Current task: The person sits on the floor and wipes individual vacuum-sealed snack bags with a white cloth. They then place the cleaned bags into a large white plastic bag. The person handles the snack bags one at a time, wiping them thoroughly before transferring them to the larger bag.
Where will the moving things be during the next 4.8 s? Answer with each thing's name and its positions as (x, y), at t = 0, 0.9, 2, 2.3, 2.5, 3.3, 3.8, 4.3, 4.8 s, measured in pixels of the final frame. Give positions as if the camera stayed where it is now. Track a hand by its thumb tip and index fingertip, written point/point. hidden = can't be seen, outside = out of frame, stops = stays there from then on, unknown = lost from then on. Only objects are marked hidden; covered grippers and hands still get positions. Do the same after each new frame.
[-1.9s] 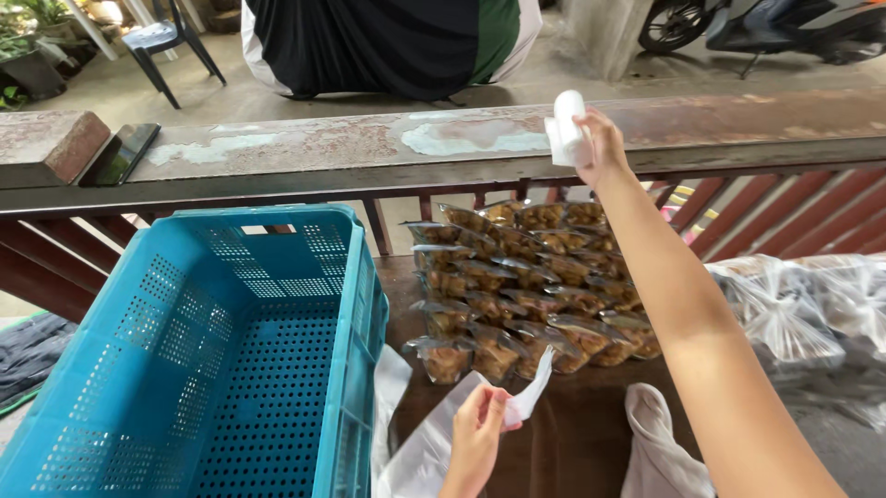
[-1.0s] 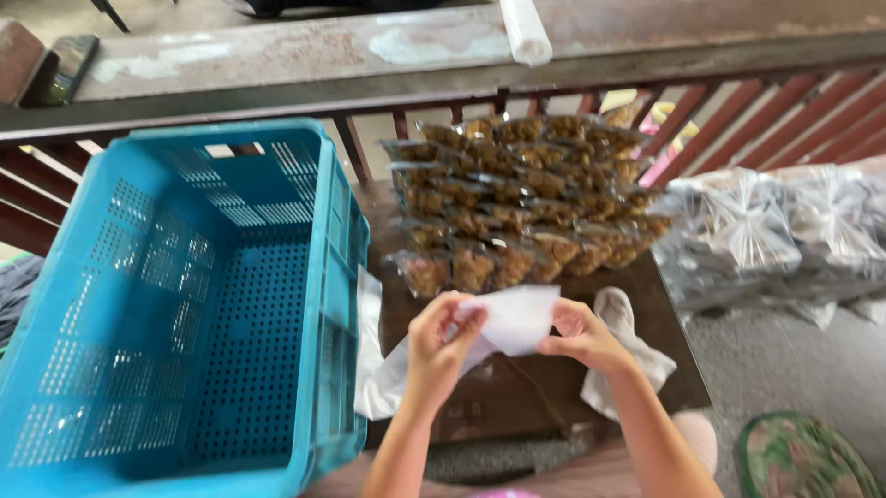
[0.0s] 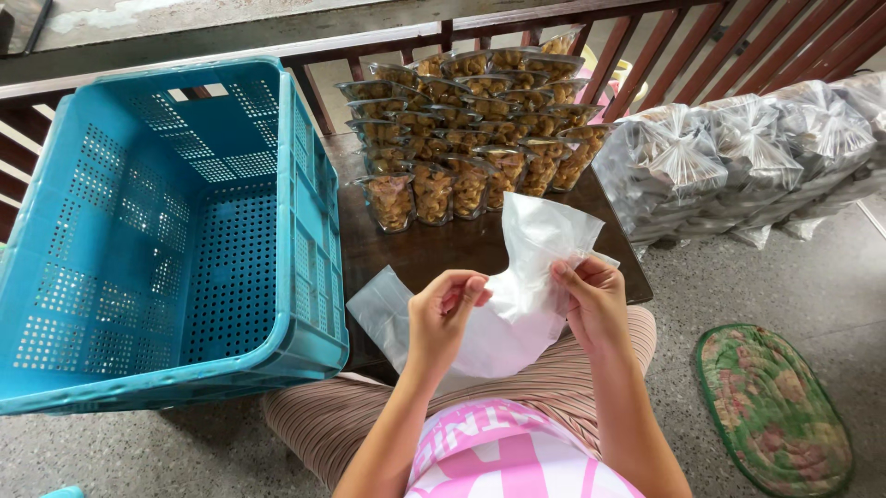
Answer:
large translucent white plastic bag: (519, 297) (496, 274) (490, 265) (499, 260) (497, 267) (521, 237) (514, 220) (486, 219) (506, 220)
left hand: (488, 284)/(488, 275) (485, 283)/(485, 265) (321, 245)/(320, 238) (333, 247)/(367, 225) (484, 286)/(462, 284) (390, 254)/(430, 236) (476, 303)/(481, 268) (433, 274)/(438, 257) (421, 282)/(419, 253)
right hand: (557, 268)/(552, 259) (517, 276)/(521, 270) (694, 254)/(699, 244) (673, 263)/(669, 256) (628, 252)/(610, 245) (615, 259)/(590, 253) (568, 285)/(562, 286) (594, 278)/(572, 262) (631, 265)/(614, 255)

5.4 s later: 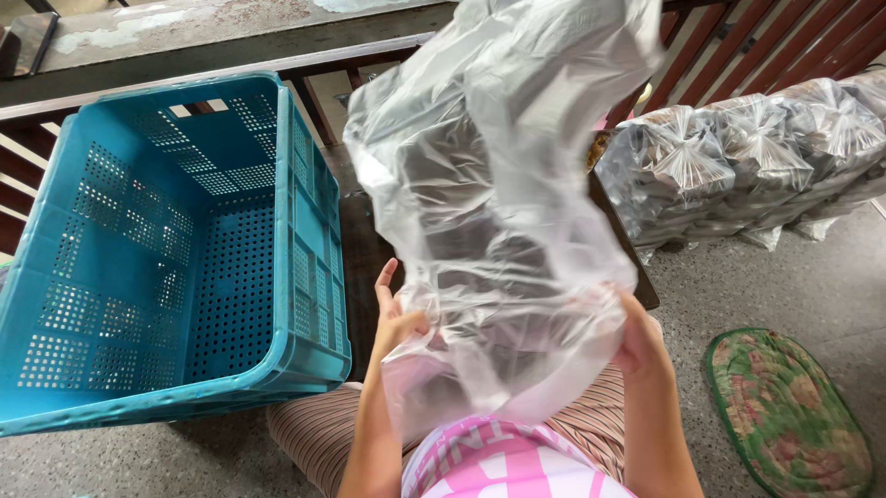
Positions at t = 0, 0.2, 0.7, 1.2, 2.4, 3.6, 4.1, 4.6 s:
large translucent white plastic bag: (498, 214) (497, 176) (406, 190) (416, 227) (400, 279) (491, 289) (513, 275) (477, 286)
left hand: (427, 319)/(393, 261) (392, 292)/(386, 269) (455, 297)/(454, 294) (450, 343)/(471, 321) (433, 292)/(446, 290) (444, 323)/(431, 301) (433, 325)/(426, 298) (422, 324)/(433, 292)
right hand: (608, 286)/(587, 287) (637, 272)/(609, 263) (546, 279)/(534, 258) (481, 268)/(507, 224) (522, 283)/(540, 291) (646, 332)/(660, 314) (729, 281)/(748, 284) (636, 316)/(666, 299)

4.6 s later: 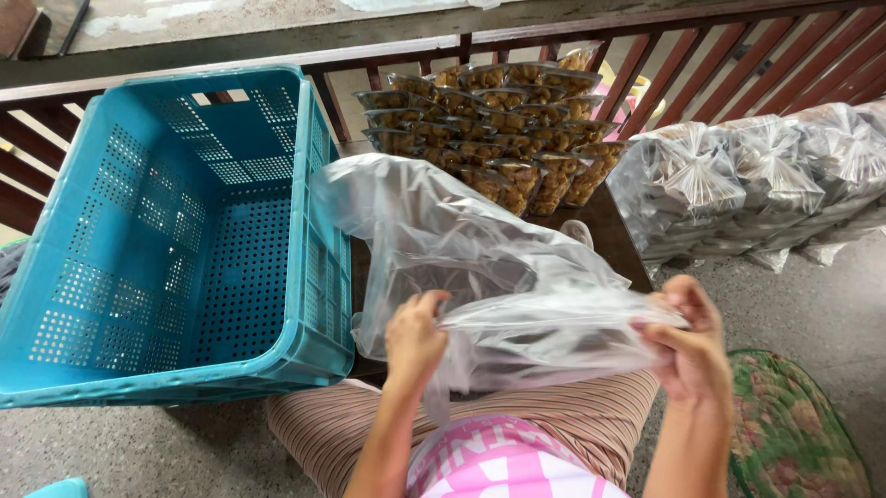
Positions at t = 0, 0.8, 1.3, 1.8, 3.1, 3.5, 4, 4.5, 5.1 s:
large translucent white plastic bag: (491, 290) (514, 312) (542, 290) (567, 268) (574, 330) (552, 314) (539, 310) (565, 325) (565, 340)
left hand: (433, 325)/(446, 294) (333, 304)/(340, 258) (401, 315)/(419, 325) (429, 365)/(434, 342) (370, 321)/(393, 306) (394, 344)/(409, 305) (361, 271)/(383, 272) (425, 300)/(439, 303) (439, 350)/(441, 330)
right hand: (650, 329)/(681, 314) (694, 341)/(715, 294) (736, 299)/(710, 287) (738, 299)/(749, 299) (790, 387)/(747, 332) (717, 292)/(718, 306) (682, 336)/(706, 286) (719, 310)/(714, 287) (721, 317)/(735, 309)

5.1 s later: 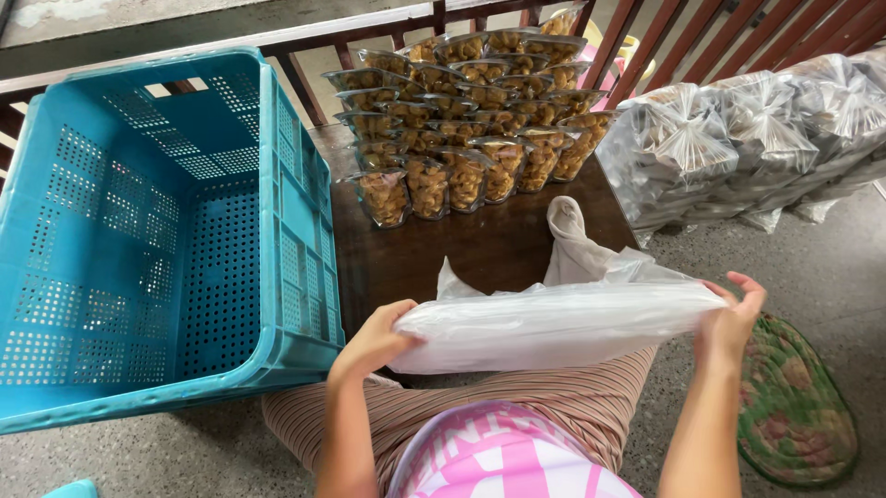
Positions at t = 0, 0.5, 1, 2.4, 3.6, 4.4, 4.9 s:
large translucent white plastic bag: (554, 321) (523, 309) (521, 307) (530, 277) (455, 270) (449, 259) (452, 261)
left hand: (424, 341)/(426, 319) (367, 288)/(376, 270) (358, 304)/(364, 288) (382, 311)/(391, 315) (364, 275)/(359, 272) (360, 277)/(361, 269) (360, 276)/(359, 261)
right hand: (714, 286)/(728, 276) (677, 294)/(685, 257) (682, 285)/(671, 257) (690, 229)/(692, 219) (537, 270)/(537, 237) (534, 246)/(531, 206) (538, 243)/(543, 217)

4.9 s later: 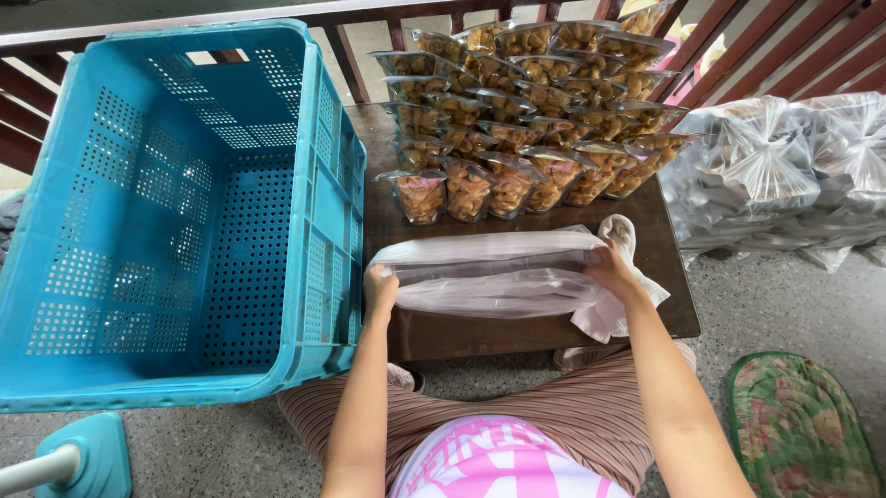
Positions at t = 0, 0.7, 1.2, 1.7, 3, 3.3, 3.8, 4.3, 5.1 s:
large translucent white plastic bag: (487, 274) (483, 275) (481, 276) (499, 285) (493, 294) (491, 298) (491, 298) (488, 310) (485, 308)
left hand: (389, 277)/(389, 260) (403, 272)/(387, 264) (415, 274)/(387, 263) (466, 290)/(470, 275) (444, 309)/(471, 267) (447, 322)/(454, 280) (421, 306)/(383, 285) (408, 338)/(368, 300) (418, 298)/(403, 273)
right hand: (583, 268)/(591, 240) (566, 265)/(572, 254) (558, 275)/(576, 249) (569, 264)/(583, 257) (518, 305)/(528, 269) (453, 297)/(448, 271) (437, 302)/(418, 278) (418, 311)/(420, 275) (457, 319)/(470, 269)

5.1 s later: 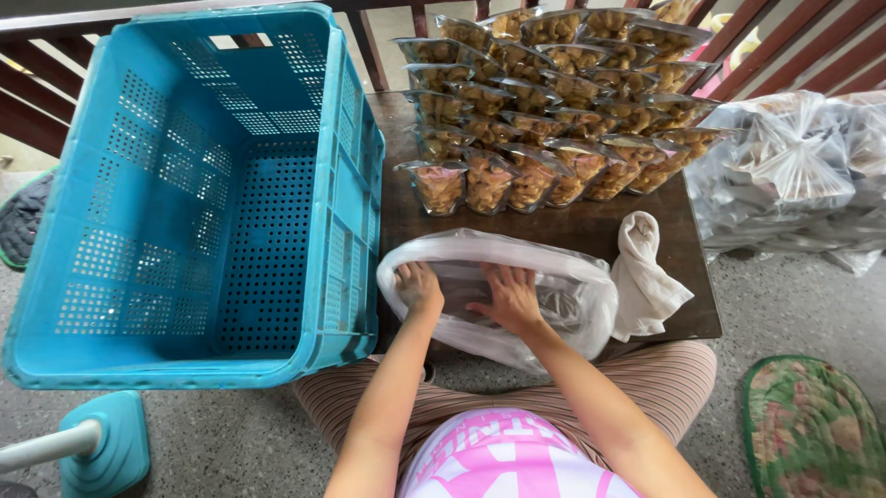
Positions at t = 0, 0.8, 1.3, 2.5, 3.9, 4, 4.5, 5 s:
large translucent white plastic bag: (498, 297) (501, 275) (505, 280) (524, 277) (498, 275) (501, 275) (509, 280) (510, 281)
left hand: (430, 286)/(416, 261) (510, 267)/(515, 263) (563, 290)/(556, 253) (566, 294)/(560, 256) (517, 243)/(523, 229) (511, 242)/(521, 233) (477, 296)/(457, 243) (478, 284)/(477, 253)
right hand: (470, 308)/(485, 258) (548, 292)/(551, 285) (556, 317)/(583, 294) (594, 285)/(609, 258) (550, 330)/(505, 305) (551, 328)/(513, 293) (550, 307)/(555, 243) (515, 311)/(521, 269)

